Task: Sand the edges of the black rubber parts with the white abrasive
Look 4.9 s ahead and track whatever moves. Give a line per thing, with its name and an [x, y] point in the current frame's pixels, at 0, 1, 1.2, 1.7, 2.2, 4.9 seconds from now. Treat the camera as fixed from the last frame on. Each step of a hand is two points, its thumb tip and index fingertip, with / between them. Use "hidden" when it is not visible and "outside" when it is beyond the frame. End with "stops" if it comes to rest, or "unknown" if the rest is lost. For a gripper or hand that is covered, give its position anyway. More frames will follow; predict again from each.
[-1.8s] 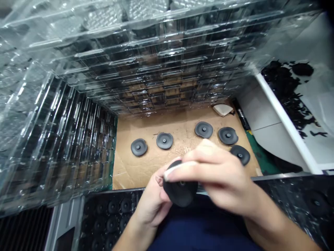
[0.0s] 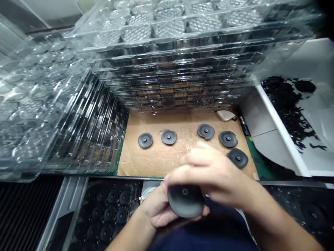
black rubber disc: hidden outside outside outside outside [167, 164]
right hand: [186, 175]/[173, 182] [190, 165]/[191, 153] [197, 177]/[191, 166] [221, 236]/[212, 219] outside outside

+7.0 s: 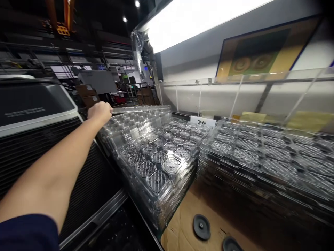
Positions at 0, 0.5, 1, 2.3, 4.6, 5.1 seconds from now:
clear plastic tray: [135, 129] [201, 171] hidden hidden hidden hidden

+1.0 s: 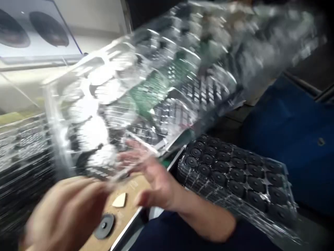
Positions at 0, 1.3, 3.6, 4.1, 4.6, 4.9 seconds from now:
black rubber disc: [146, 90] [146, 90] [142, 93] [128, 183] outside outside
white triangular abrasive pad: [120, 201] [120, 201] [120, 201] [120, 201] [120, 201] [119, 208]
clear plastic tray: [167, 94] [214, 143] [122, 184] stops
left hand: [129, 184]/[135, 178] [188, 129]/[184, 124] unknown
right hand: [132, 210]/[124, 148] [249, 144]/[249, 136] [126, 88]/[131, 86] [117, 209]/[88, 210] outside/[91, 250] [121, 212]/[117, 203]

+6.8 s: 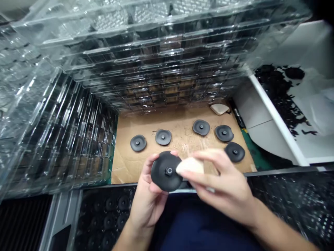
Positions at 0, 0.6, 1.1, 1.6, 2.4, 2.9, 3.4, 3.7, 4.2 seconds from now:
black rubber disc: [168, 172] [165, 168] [165, 171] [162, 162] [175, 177] [185, 181] [189, 196] [182, 180] [180, 168]
white triangular abrasive pad: [190, 167] [184, 169] [173, 166] [205, 166] [170, 187] [202, 175] [194, 161] [192, 157] [195, 151]
left hand: [161, 184]/[157, 157] [170, 180]/[150, 159] [169, 177]/[154, 158] [151, 166]/[155, 149] [179, 180]/[174, 155] [184, 183]/[179, 156] [186, 189]/[190, 173] [167, 186]/[182, 159] [170, 171]/[176, 151]
right hand: [195, 177]/[180, 172] [187, 183]/[173, 176] [188, 173]/[171, 162] [207, 166]/[196, 164] [179, 185]/[164, 182] [204, 179]/[189, 175] [191, 180]/[171, 185] [196, 154]/[188, 149] [195, 157]/[188, 150]

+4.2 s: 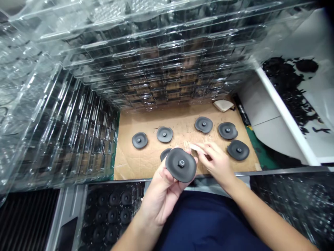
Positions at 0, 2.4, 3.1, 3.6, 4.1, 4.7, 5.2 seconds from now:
black rubber disc: [181, 165] [186, 186] [175, 171] [173, 172] [191, 199] [200, 197] [194, 185]
white triangular abrasive pad: [197, 149] hidden [214, 161] [159, 176] [188, 170] [220, 163] [203, 177]
left hand: [171, 168]/[177, 148] [186, 184]/[193, 162] [182, 180]/[172, 152] [181, 180]/[177, 155] [198, 198]/[206, 179] [203, 196]/[211, 173] [194, 192]/[199, 166]
right hand: [197, 155]/[190, 147] [199, 182]/[177, 185] [211, 162]/[204, 150] [180, 185]/[162, 177] [189, 170]/[173, 174] [222, 168]/[206, 161] [223, 189]/[198, 188]

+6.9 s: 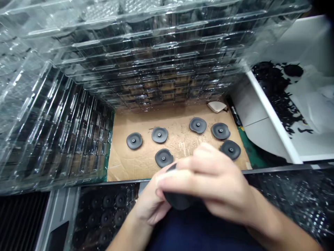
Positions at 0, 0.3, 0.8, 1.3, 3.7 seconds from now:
black rubber disc: [180, 188] [173, 182] [175, 181] [176, 180] [175, 171]
white triangular abrasive pad: hidden [187, 159] [176, 164] [163, 158] [192, 156]
left hand: [179, 186]/[184, 164] [163, 188]/[177, 166] unknown
right hand: [186, 175]/[165, 179] [194, 158]/[185, 154] [185, 168]/[166, 173] [184, 163]/[162, 168] [197, 158]/[188, 154]

